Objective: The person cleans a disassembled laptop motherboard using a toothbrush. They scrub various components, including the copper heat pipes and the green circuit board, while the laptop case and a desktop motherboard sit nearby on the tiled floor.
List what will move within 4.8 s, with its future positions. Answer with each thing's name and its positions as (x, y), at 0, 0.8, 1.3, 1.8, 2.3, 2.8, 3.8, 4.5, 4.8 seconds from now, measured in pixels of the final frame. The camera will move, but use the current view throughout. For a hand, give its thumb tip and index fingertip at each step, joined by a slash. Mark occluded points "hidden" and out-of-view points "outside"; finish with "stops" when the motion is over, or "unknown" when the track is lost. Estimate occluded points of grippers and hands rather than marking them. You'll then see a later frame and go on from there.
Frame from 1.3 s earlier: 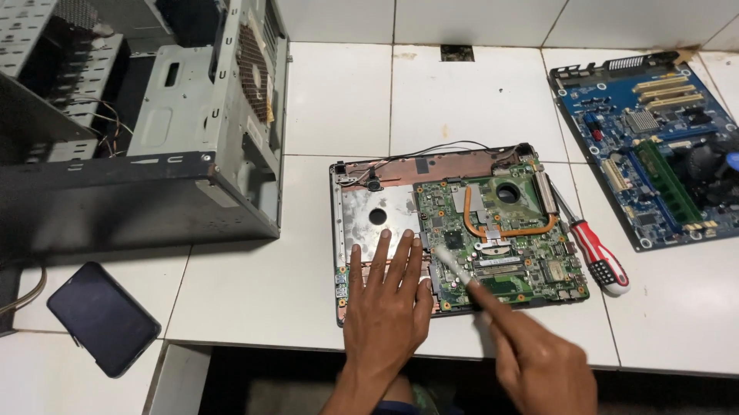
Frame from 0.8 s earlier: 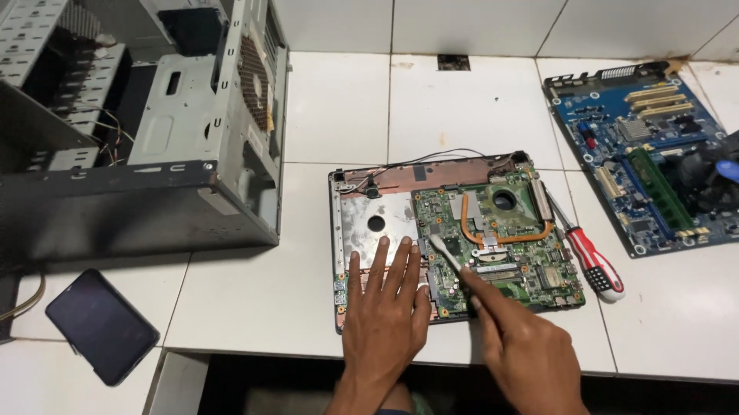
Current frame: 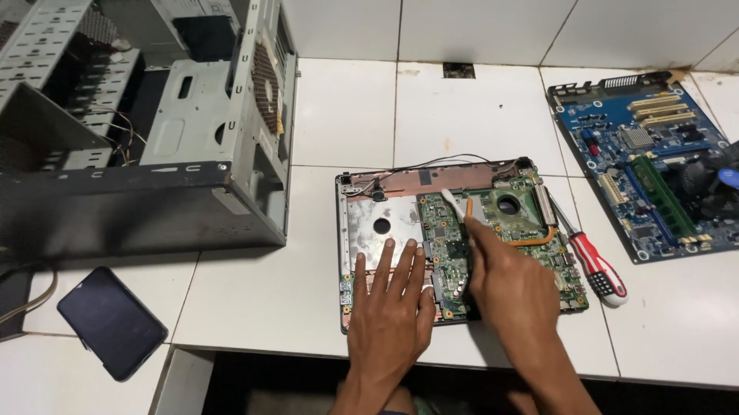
white and purple toothbrush: (464, 220) (476, 298) (509, 320) (498, 348) (529, 343) (557, 317) (528, 267) (592, 304) (618, 314)
red and white screwdriver: (585, 251) (585, 251) (585, 251) (585, 251) (585, 251) (585, 251) (579, 235) (586, 250) (586, 250)
right hand: (475, 249)/(469, 222) (508, 340)/(490, 296) (543, 355)/(526, 326) (520, 371)/(498, 344) (553, 376)/(545, 343) (576, 357)/(567, 320) (575, 279)/(544, 265) (642, 334)/(609, 307) (660, 360)/(635, 317)

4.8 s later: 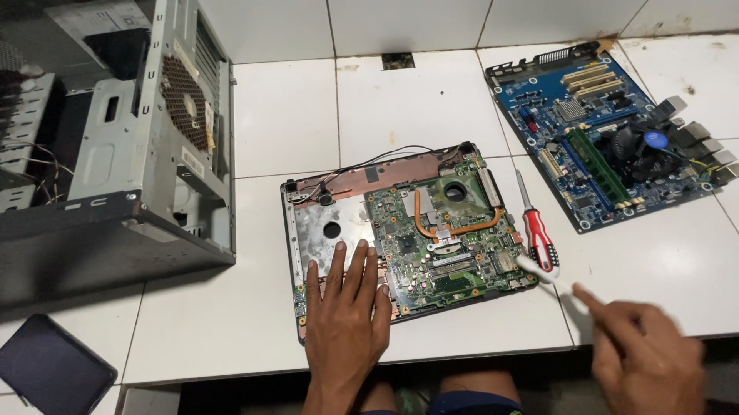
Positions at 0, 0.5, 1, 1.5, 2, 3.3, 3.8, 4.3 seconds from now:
white and purple toothbrush: (563, 287) (502, 310) (508, 292) (525, 322) (553, 321) (444, 310) (317, 326) (305, 292)
open laptop base with green motherboard: (405, 236) (403, 229) (401, 228) (400, 230) (397, 233) (377, 236) stops
left hand: (382, 289)/(376, 251) (379, 281)/(371, 241) (437, 304)/(432, 260) (432, 307)/(431, 262) (433, 308)/(429, 264) (304, 314)/(278, 275) (294, 318)/(260, 272) (293, 318)/(253, 270)
right hand: (606, 325)/(578, 288) (504, 332)/(505, 308) (512, 321)/(516, 294) (533, 339)/(534, 318) (583, 353)/(566, 317) (466, 332)/(449, 307) (349, 350)/(325, 328) (325, 333)/(311, 301)

